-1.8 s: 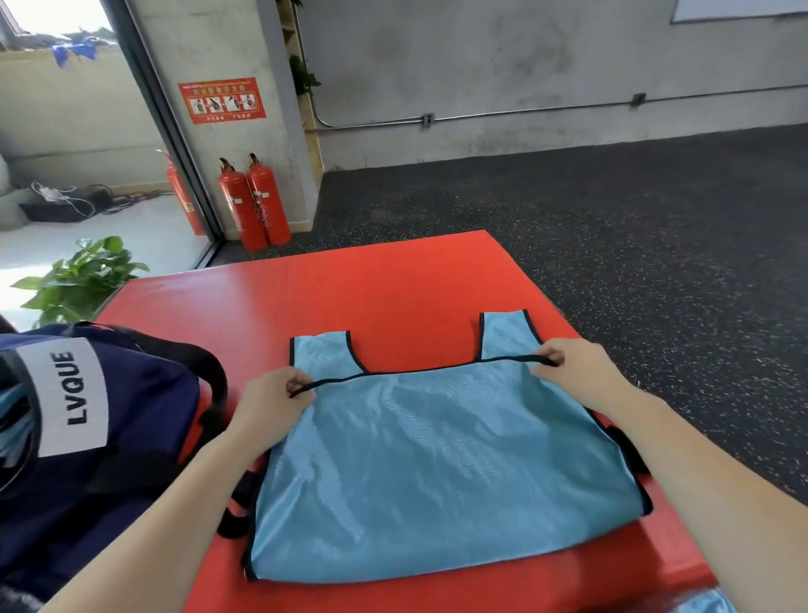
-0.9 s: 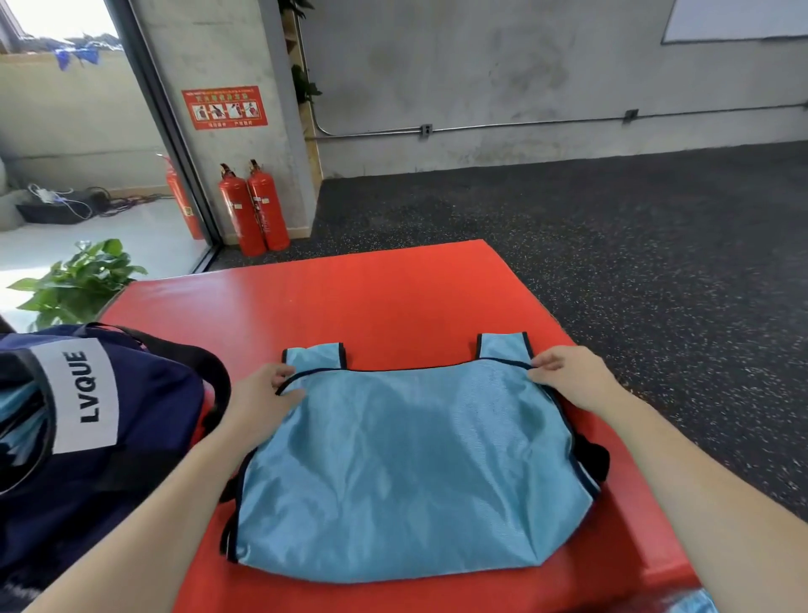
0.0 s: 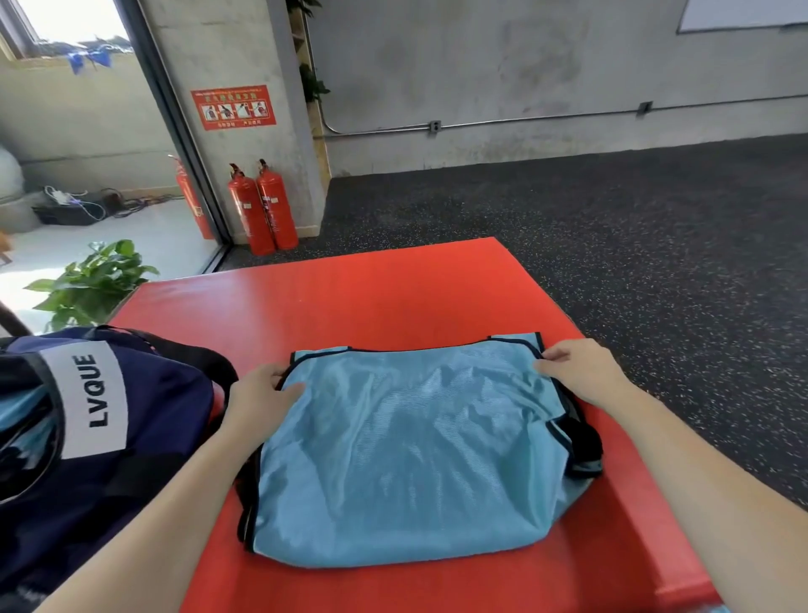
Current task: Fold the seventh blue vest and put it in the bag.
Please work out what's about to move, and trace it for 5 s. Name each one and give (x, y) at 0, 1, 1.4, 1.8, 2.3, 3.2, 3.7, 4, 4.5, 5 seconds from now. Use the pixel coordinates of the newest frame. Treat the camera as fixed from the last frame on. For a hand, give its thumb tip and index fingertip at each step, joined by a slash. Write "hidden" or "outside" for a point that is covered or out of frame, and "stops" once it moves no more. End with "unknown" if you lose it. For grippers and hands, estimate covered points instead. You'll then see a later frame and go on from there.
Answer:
light blue vest with black trim: (414, 449) (404, 429) (412, 443) (412, 444) (414, 445) (420, 450) stops
left hand: (299, 383)/(293, 384) (484, 433)/(483, 411) (556, 470)/(540, 429) (570, 489)/(552, 428) (568, 489)/(559, 428) (567, 485)/(568, 431) (584, 485)/(587, 437) (593, 492)/(606, 435) (561, 497)/(567, 435) (486, 518)/(484, 448)
right hand: (533, 365)/(540, 361) (553, 388)/(564, 385) (607, 416)/(607, 397) (593, 434)/(599, 437) (612, 444)/(615, 449) (669, 502)/(705, 509) (681, 540)/(726, 558) (657, 474)/(703, 498) (531, 445)/(526, 440) (550, 464)/(555, 421)

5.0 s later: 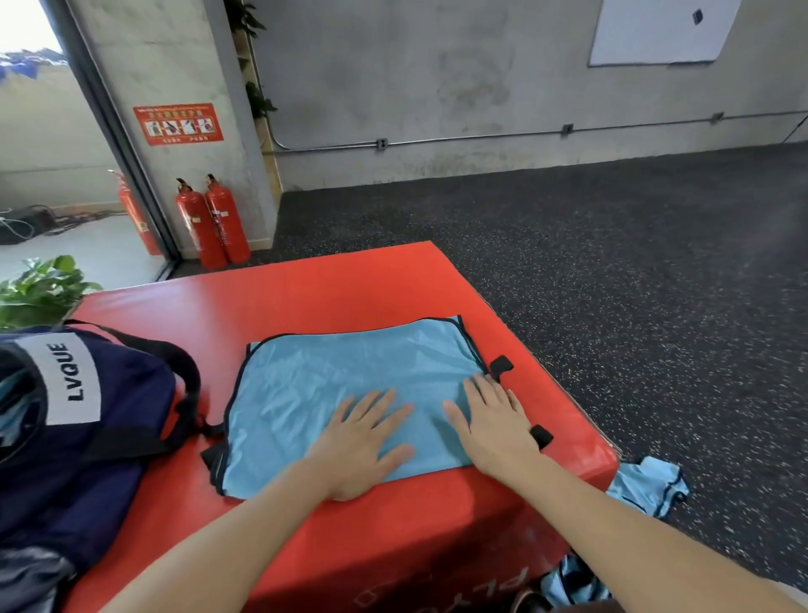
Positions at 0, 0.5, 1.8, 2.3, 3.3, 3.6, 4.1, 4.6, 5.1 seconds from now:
light blue vest with black trim: (360, 394) (360, 394) (360, 394) (358, 409) (356, 368) (316, 412) (299, 436) (313, 455) (307, 485)
left hand: (408, 448)/(410, 402) (276, 467)/(271, 418) (216, 501)/(191, 471) (257, 504)/(252, 497) (271, 431)/(274, 403) (209, 501)/(221, 467) (221, 581)/(228, 549) outside/(230, 582) (193, 578)/(185, 584)
right hand: (453, 400)/(467, 379) (447, 412)/(477, 374) (450, 409)/(477, 373) (488, 461)/(478, 441) (376, 451)/(384, 446) (235, 540)/(248, 529) (396, 511)/(411, 496) (439, 540)/(429, 513) (434, 504)/(440, 514)

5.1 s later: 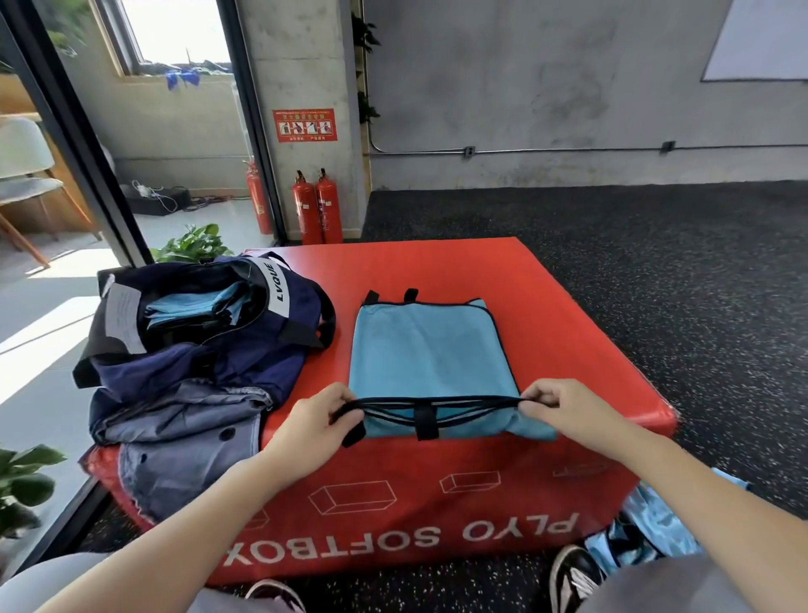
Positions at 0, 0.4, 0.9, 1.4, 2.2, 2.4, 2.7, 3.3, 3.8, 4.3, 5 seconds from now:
light blue vest with black trim: (432, 373) (437, 409) (437, 400) (439, 403) (438, 405) (437, 403) (438, 406) (441, 408) (448, 400) (426, 384) (424, 369)
left hand: (358, 412)/(355, 411) (360, 367)/(360, 365) (369, 330)/(369, 330) (373, 339)/(362, 331) (377, 344)/(381, 310) (379, 332)/(378, 299) (380, 354)/(383, 320) (384, 335)/(382, 334) (415, 333)/(395, 344) (466, 358)/(458, 329) (404, 456)/(403, 420)
right hand: (519, 406)/(523, 413) (504, 364)/(507, 373) (488, 337)/(489, 340) (457, 341)/(462, 338) (421, 344)/(415, 334) (421, 340)/(417, 335) (422, 342)/(417, 334) (442, 347)/(434, 339) (480, 356)/(484, 352) (484, 393)/(496, 391) (472, 432)/(466, 402)

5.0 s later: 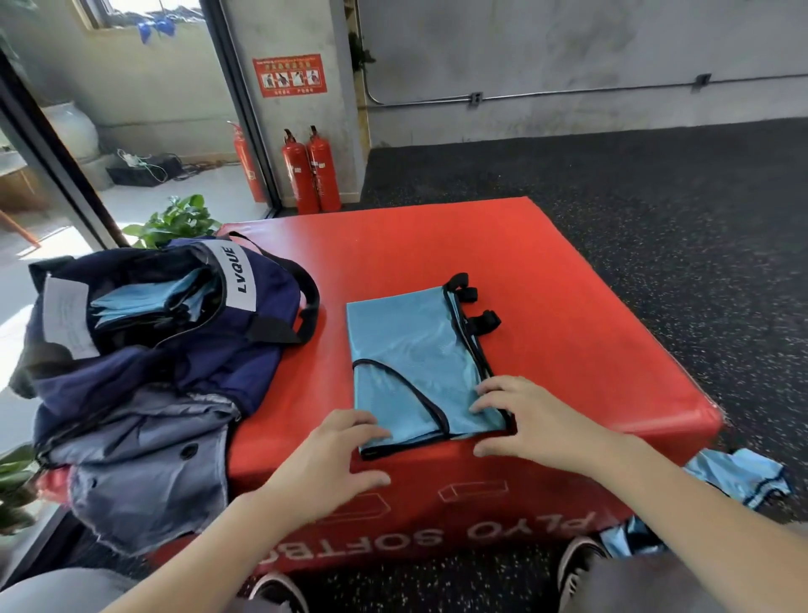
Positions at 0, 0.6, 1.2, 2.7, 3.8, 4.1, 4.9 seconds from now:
light blue vest with black trim: (417, 367) (416, 379) (422, 363) (421, 360) (438, 327) (438, 330) (432, 331)
left hand: (392, 477)/(391, 432) (359, 434)/(362, 429) (358, 332)/(360, 331) (363, 343)/(378, 339) (395, 366)/(400, 366) (400, 375)/(402, 374) (411, 362)/(406, 360)
right hand: (472, 449)/(466, 409) (499, 429)/(499, 426) (463, 317)/(461, 321) (421, 364)/(450, 375) (423, 380)/(438, 374) (429, 387)/(438, 384) (458, 380)/(467, 368)

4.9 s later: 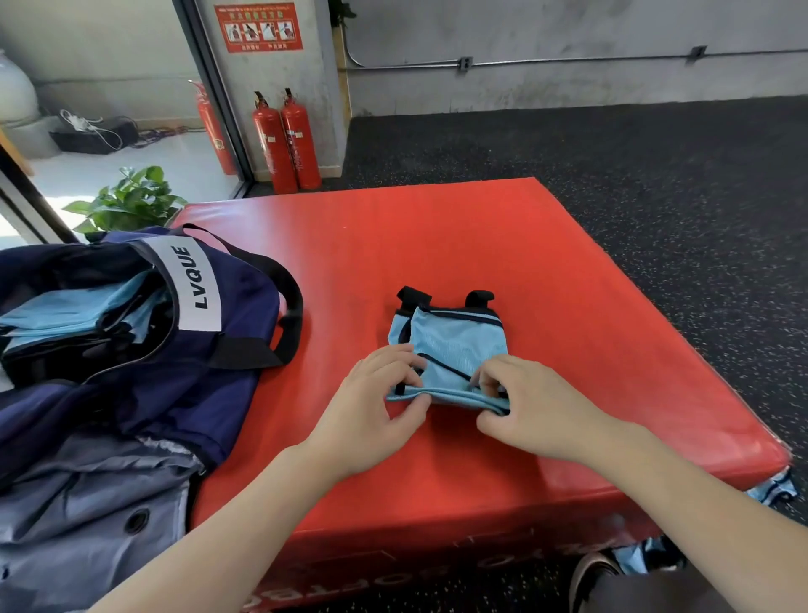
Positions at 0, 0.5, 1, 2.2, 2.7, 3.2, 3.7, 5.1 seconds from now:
light blue vest with black trim: (451, 356) (462, 399) (458, 394) (430, 387) (425, 394) (331, 378) (117, 397) (71, 306)
left hand: (426, 397)/(419, 395) (425, 373)/(417, 379) (413, 365)/(402, 378) (439, 405)/(431, 397) (400, 391)/(407, 373) (284, 361)/(296, 343) (79, 427)/(35, 369) (10, 310)/(13, 317)
right hand: (485, 419)/(494, 402) (491, 379)/(496, 382) (481, 358)/(492, 367) (447, 390)/(465, 375) (448, 394)/(443, 376) (372, 402)/(369, 369) (180, 379)/(191, 363) (115, 294)/(125, 289)

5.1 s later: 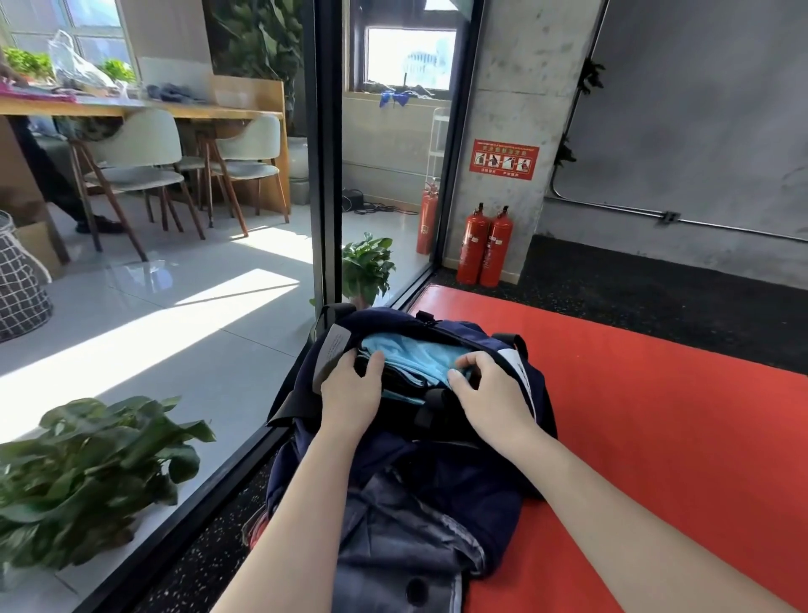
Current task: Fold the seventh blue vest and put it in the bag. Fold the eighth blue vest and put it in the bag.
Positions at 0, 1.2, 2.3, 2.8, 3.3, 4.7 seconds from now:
left hand: (378, 352)/(359, 350) outside outside outside outside unknown
right hand: (452, 369)/(456, 366) outside outside outside outside unknown

